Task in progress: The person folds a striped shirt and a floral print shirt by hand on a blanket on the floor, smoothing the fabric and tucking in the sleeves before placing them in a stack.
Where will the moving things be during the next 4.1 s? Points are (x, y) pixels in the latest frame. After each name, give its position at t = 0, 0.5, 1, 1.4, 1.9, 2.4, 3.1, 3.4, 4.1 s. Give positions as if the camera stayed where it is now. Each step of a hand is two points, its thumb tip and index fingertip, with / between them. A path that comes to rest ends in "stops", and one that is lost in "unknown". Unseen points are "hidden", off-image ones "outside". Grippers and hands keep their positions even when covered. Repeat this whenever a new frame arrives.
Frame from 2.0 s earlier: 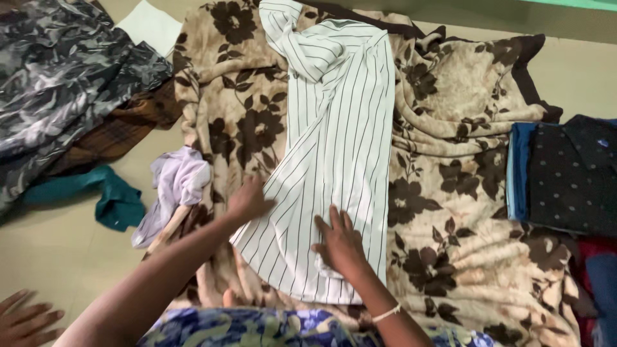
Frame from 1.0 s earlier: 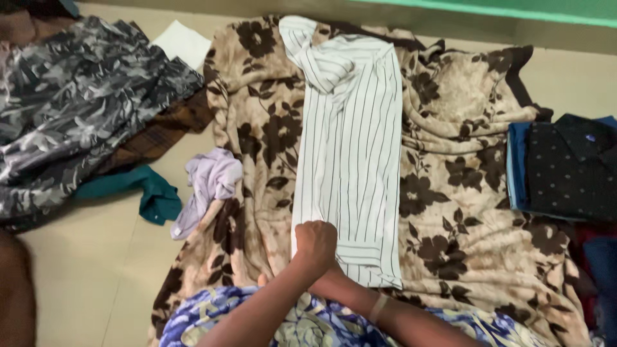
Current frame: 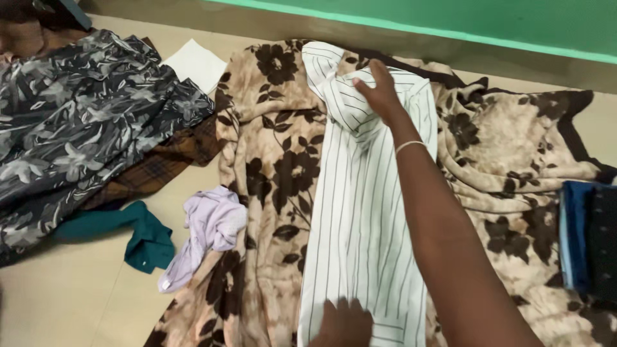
white striped shirt: (368, 207) (367, 194) (371, 189) (371, 198) (369, 186) (368, 198) (364, 198) (361, 202) (362, 194)
left hand: (361, 343)/(357, 310) (355, 221)/(344, 186) (356, 220)/(348, 186) (356, 223)/(348, 191) (356, 222)/(349, 189) (352, 224)/(348, 190) (347, 224)/(344, 192) stops
right hand: (352, 85)/(369, 66) (344, 95)/(351, 80) unknown

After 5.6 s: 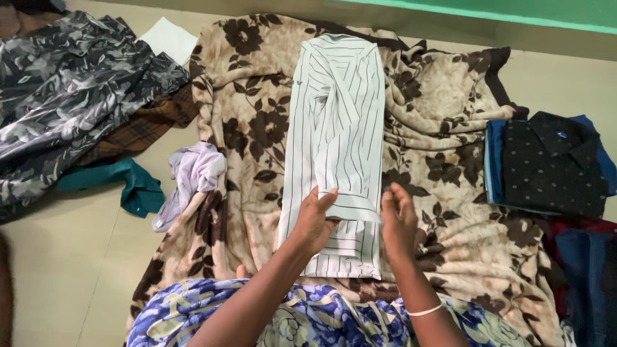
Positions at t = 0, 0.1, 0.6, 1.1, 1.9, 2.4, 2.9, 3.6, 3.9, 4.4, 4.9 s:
left hand: (334, 192)/(337, 186) (335, 190)/(339, 184) (359, 208)/(363, 207) (346, 195)/(349, 196) (323, 212)/(314, 194) (315, 205)/(314, 191) (311, 214)/(311, 199) (325, 218)/(320, 208) (324, 216)/(307, 209) (312, 112)/(313, 114) (308, 94)/(309, 95)
right hand: (380, 200)/(378, 191) (388, 201)/(375, 200) (391, 177)/(389, 171) (494, 37)/(484, 39) (348, 223)/(335, 211) (348, 198)/(343, 195) (343, 209)/(343, 200) (352, 199)/(354, 189) (348, 213)/(353, 192) (345, 218)/(354, 201) (342, 222)/(352, 205)

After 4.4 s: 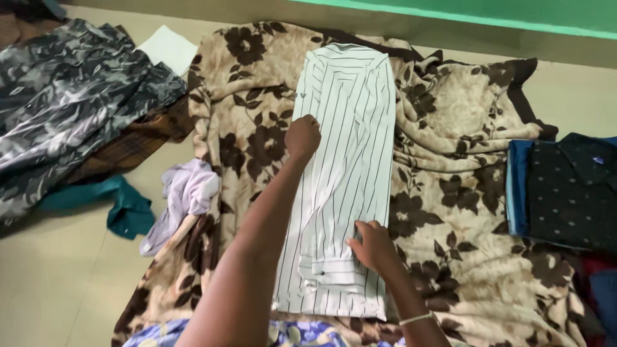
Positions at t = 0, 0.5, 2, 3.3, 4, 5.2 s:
left hand: (316, 124)/(317, 126) (312, 104)/(313, 104) (307, 135)/(309, 136) (300, 210)/(300, 213) (309, 249)/(302, 238) (319, 268)/(320, 248)
right hand: (350, 240)/(360, 221) (346, 246)/(357, 227) (374, 181)/(373, 186) (354, 229)/(359, 217) (349, 266)/(339, 252) (334, 285)/(331, 257)

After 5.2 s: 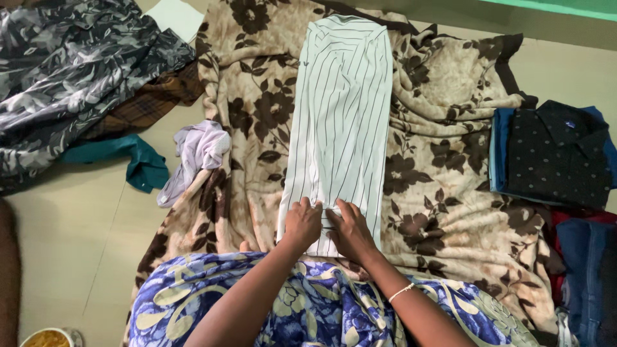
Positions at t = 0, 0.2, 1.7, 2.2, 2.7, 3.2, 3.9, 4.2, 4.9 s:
white striped shirt: (340, 135) (338, 133) (338, 135) (340, 131) (342, 111) (340, 95) (337, 91) (336, 96) (331, 167)
left hand: (316, 220)/(317, 204) (321, 224)/(319, 212) (310, 223)/(302, 224) (317, 208)/(312, 209) (290, 155)/(284, 160) (289, 155)/(288, 157) (299, 166)/(294, 162) (297, 168)/(294, 165) (295, 168)/(292, 170)
right hand: (330, 233)/(328, 207) (326, 233)/(327, 199) (317, 246)/(323, 202) (331, 240)/(322, 211) (354, 150)/(358, 147) (339, 96)/(334, 92) (333, 160)/(325, 135) (339, 147)/(332, 137) (329, 234)/(330, 217)

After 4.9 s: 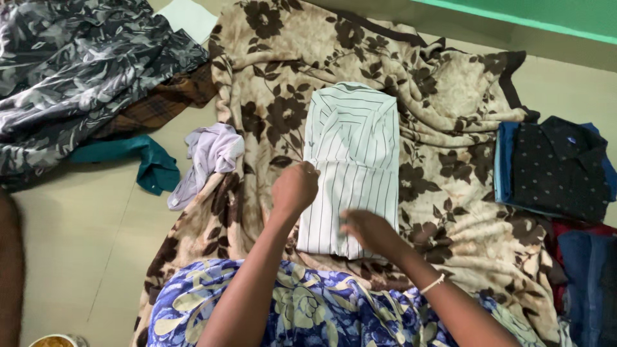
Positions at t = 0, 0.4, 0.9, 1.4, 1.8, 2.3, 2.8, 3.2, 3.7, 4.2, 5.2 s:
white striped shirt: (351, 172) (351, 168) (351, 172) (354, 170) (352, 183) (352, 163) (354, 160) (349, 159) (356, 160) (357, 143) (359, 169)
left hand: (317, 171)/(312, 174) (319, 172)/(315, 173) (322, 180)/(321, 176) (326, 186)/(326, 182) (335, 183)/(329, 190) (297, 170)/(301, 183) (312, 183)/(303, 175) (312, 181)/(305, 174) (317, 189)/(311, 191) (312, 158)/(307, 154) (311, 161)/(308, 160)
right hand: (345, 238)/(346, 221) (328, 189)/(334, 162) (340, 216)/(343, 182) (357, 245)/(345, 224) (373, 244)/(357, 231) (353, 133)/(352, 126) (384, 128)/(391, 117) (389, 184)/(400, 172) (351, 198)/(342, 172) (369, 151)/(361, 133) (368, 205)/(356, 205)

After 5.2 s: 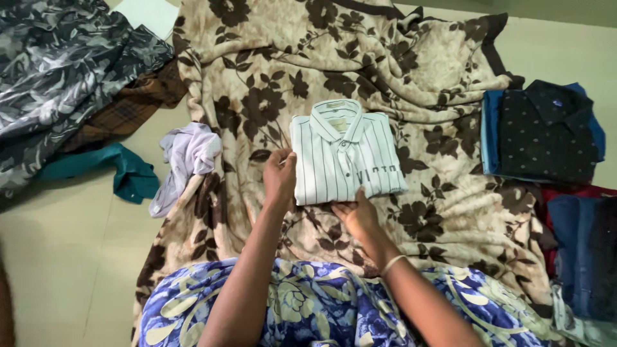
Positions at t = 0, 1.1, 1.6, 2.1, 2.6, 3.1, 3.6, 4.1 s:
white striped shirt: (345, 156) (343, 148) (343, 152) (344, 150) (344, 152) (340, 154) (341, 154) (370, 151)
left hand: (292, 153)/(290, 151) (337, 187)/(345, 167) (333, 179)/(344, 165) (338, 178)/(342, 158) (322, 164)/(323, 148) (304, 162)/(291, 156) (312, 163)/(306, 154) (346, 158)/(343, 135)
right hand: (358, 192)/(347, 192) (345, 189)/(348, 164) (346, 190)/(341, 173) (350, 192)/(342, 169) (361, 181)/(357, 169) (377, 169)/(390, 161) (380, 170)/(383, 160) (413, 163)/(416, 152)

